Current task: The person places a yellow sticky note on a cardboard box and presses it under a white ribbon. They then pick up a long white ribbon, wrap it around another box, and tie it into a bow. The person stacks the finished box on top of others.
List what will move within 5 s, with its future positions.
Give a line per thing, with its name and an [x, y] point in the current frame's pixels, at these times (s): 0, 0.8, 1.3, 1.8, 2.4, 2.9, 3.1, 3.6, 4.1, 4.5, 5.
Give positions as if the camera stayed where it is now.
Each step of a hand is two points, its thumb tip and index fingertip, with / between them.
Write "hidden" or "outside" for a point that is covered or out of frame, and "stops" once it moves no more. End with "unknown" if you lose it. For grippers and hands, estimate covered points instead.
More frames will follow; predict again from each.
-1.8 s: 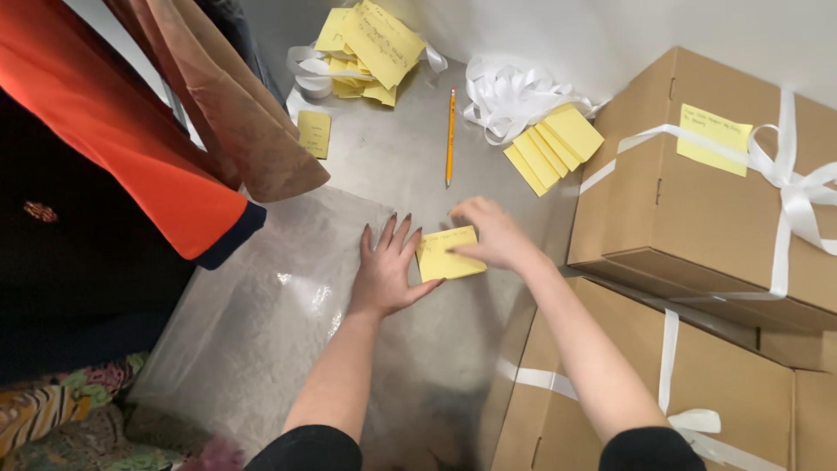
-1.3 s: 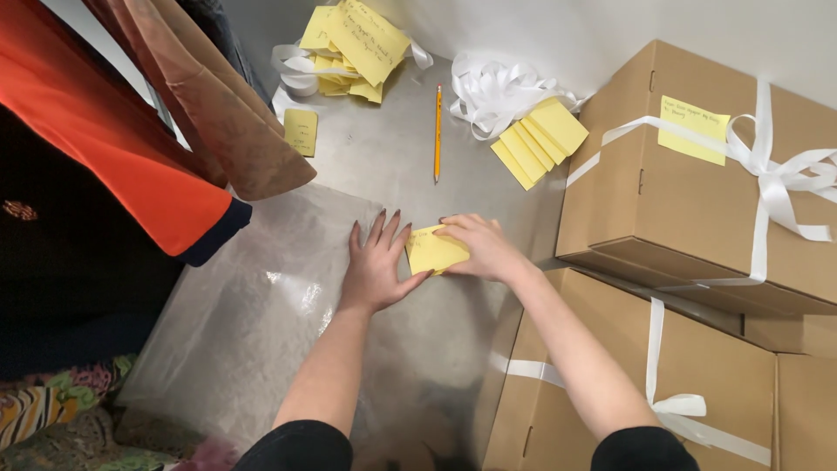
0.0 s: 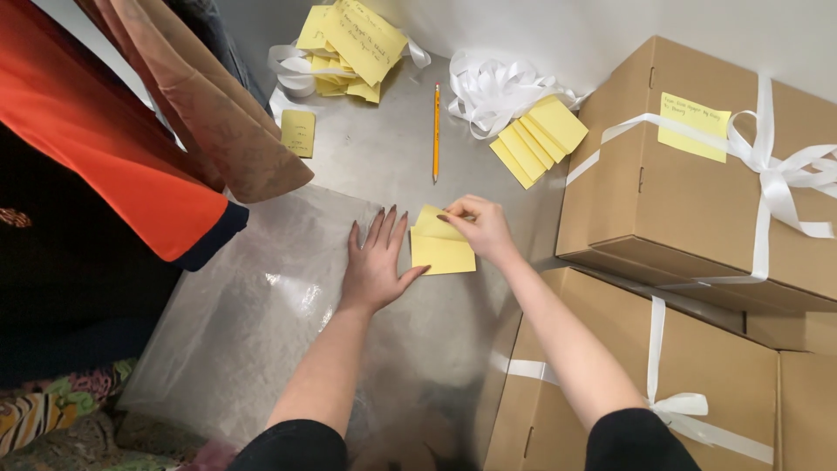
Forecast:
yellow sticky note with handwriting: [439, 224] [471, 183] [523, 264] [604, 438] outside outside outside outside outside [626, 464] [657, 387]
left hand: [429, 268]/[405, 218] [427, 267]/[404, 217] [431, 266]/[410, 220] [562, 385]/[550, 412] outside/[545, 468] outside [597, 435]/[584, 417] [566, 394]/[561, 382] [564, 402]/[570, 380] [573, 402]/[577, 391] [576, 416]/[578, 370]
right hand: [446, 219]/[447, 220] [490, 167]/[490, 175] [535, 269]/[541, 280] outside outside outside outside outside outside outside [689, 405]/[684, 405]

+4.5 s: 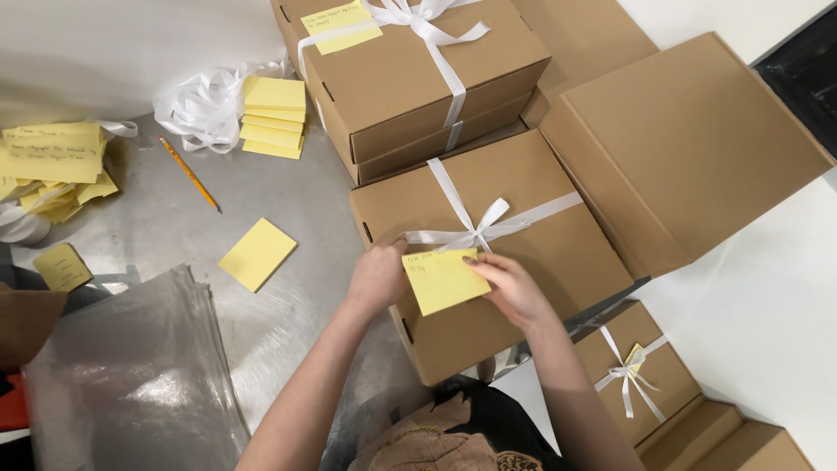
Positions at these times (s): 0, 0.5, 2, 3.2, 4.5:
yellow sticky note with handwriting: [445, 279] [434, 213] [492, 204] [486, 210] [499, 189]
left hand: [408, 270]/[407, 261] [427, 277]/[403, 247] [461, 253]/[448, 232] [446, 265]/[433, 251] [420, 261]/[417, 264]
right hand: [465, 262]/[465, 267] [459, 206]/[459, 209] [516, 189]/[511, 189] [508, 195]/[500, 196] [520, 183]/[524, 189]

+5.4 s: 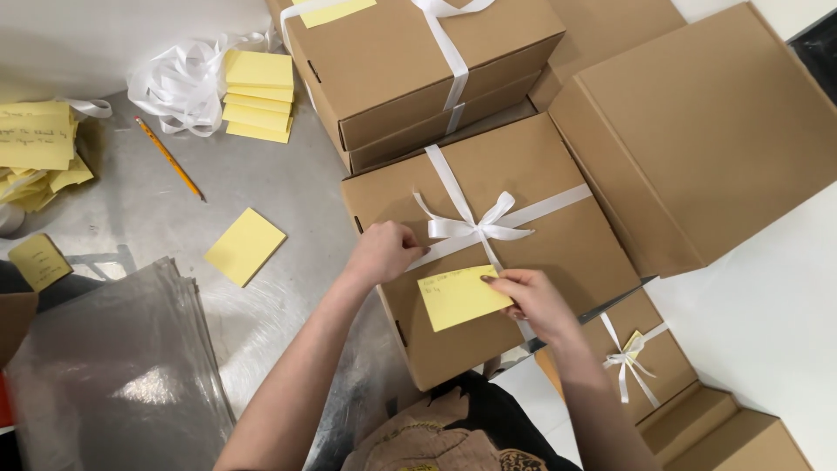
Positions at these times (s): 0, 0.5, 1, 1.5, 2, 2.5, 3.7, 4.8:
yellow sticky note with handwriting: [464, 296] [450, 283] [443, 283] [443, 281] [437, 277] [430, 268] [422, 266] [417, 257]
left hand: [418, 254]/[416, 258] [421, 253]/[418, 258] [431, 252]/[424, 258] [439, 253]/[435, 254] [439, 249]/[436, 248] [438, 250]/[434, 248] [411, 243]/[411, 241] [406, 234]/[403, 230]
right hand: [488, 283]/[489, 291] [475, 273]/[472, 280] [466, 268]/[463, 274] [464, 267]/[461, 274] [459, 260]/[457, 271] [456, 254]/[451, 266] [451, 247]/[459, 268] [447, 259]/[443, 253]

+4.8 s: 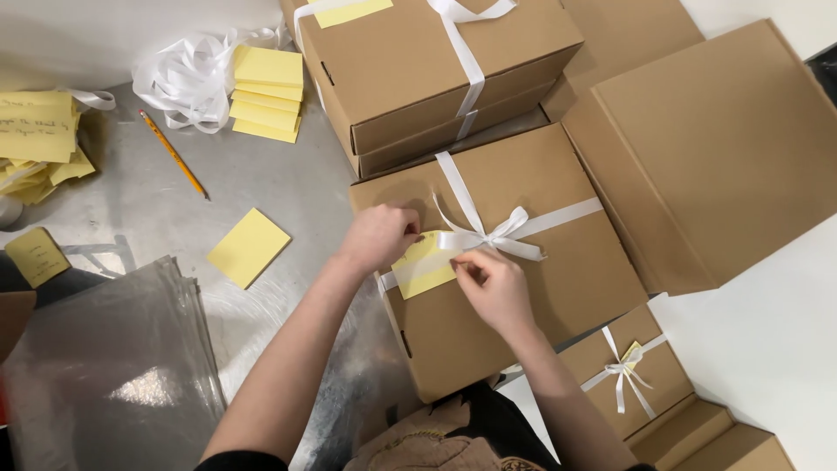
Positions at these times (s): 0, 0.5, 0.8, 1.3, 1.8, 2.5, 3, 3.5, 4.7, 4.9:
left hand: [415, 240]/[412, 236] [415, 240]/[411, 237] [414, 240]/[411, 237] [415, 242]/[411, 238] [411, 240]/[402, 216] [422, 276]/[410, 244] [426, 277]/[409, 245] [412, 278]/[393, 248] [391, 270]/[363, 239] [424, 281]/[406, 249]
right hand: [457, 268]/[454, 262] [441, 265]/[442, 236] [436, 264]/[446, 232] [426, 268]/[427, 243] [422, 272]/[427, 236] [437, 256]/[440, 225] [424, 263]/[424, 232] [440, 254]/[444, 222] [440, 249]/[447, 226] [429, 258]/[430, 230]

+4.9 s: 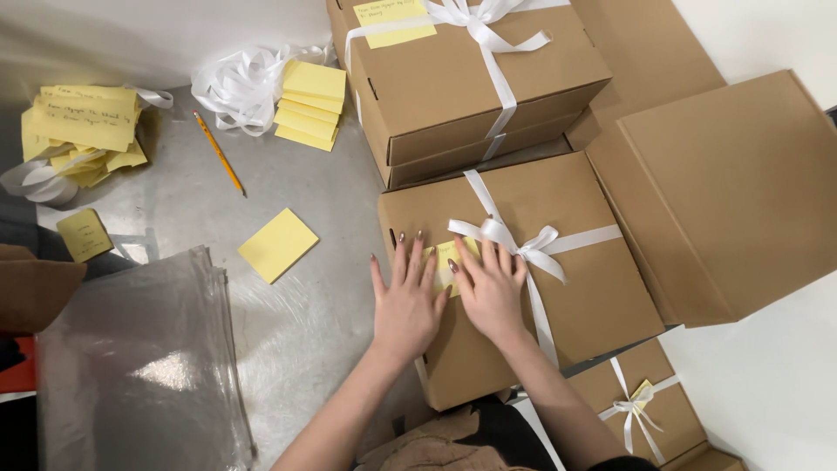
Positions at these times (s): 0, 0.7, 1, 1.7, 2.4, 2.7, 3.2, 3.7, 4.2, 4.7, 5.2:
yellow sticky note with handwriting: [443, 268] [443, 264] [445, 263] [445, 263] [445, 263] [445, 263] [425, 262] [408, 327] [389, 334] [395, 324] [430, 33]
cardboard box tied with white ribbon: [517, 268] [517, 268] [517, 268] [517, 268] [509, 271] [498, 278] [493, 286] [491, 360] [482, 364] [519, 343] [558, 75]
left hand: [448, 288]/[432, 256] [433, 268]/[412, 237] [406, 294]/[368, 272] [436, 323]/[398, 296] [442, 346]/[394, 318] [428, 365]/[385, 341] [423, 419]/[387, 388] outside outside/[374, 470] outside [483, 170]/[429, 190]
right hand: [453, 267]/[456, 241] [461, 259]/[468, 234] [497, 272]/[489, 246] [608, 292]/[642, 283] [623, 279]/[638, 286] [619, 279]/[622, 293] [607, 297]/[608, 300] [614, 390]/[614, 369] [648, 407]/[625, 384] [753, 368]/[702, 339] [823, 80]/[757, 90]

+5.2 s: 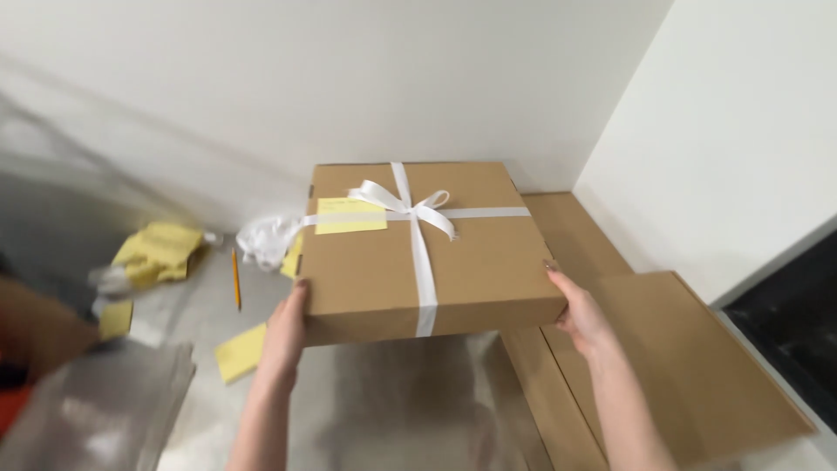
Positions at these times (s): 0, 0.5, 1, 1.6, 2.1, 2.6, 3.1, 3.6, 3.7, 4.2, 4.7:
yellow sticky note with handwriting: [351, 215] [380, 184] [373, 182] stops
cardboard box tied with white ribbon: [424, 245] [430, 202] stops
left hand: [309, 277]/[304, 295] [356, 219]/[344, 236] [357, 209]/[345, 228] [384, 223]/[371, 204] [379, 272]/[341, 257] [379, 381]/[352, 362] [381, 382]/[355, 364] [348, 430]/[325, 406] [330, 449]/[308, 423] outside/[270, 462] outside/[271, 462]
right hand: [540, 259]/[542, 266] [504, 192]/[522, 212] [506, 197]/[515, 209] [439, 217]/[448, 200] [439, 267]/[463, 231] [412, 383]/[421, 349] [413, 383]/[422, 352] [410, 389]/[417, 359] [406, 394]/[416, 367] [359, 463]/[383, 427] [361, 466]/[384, 429]

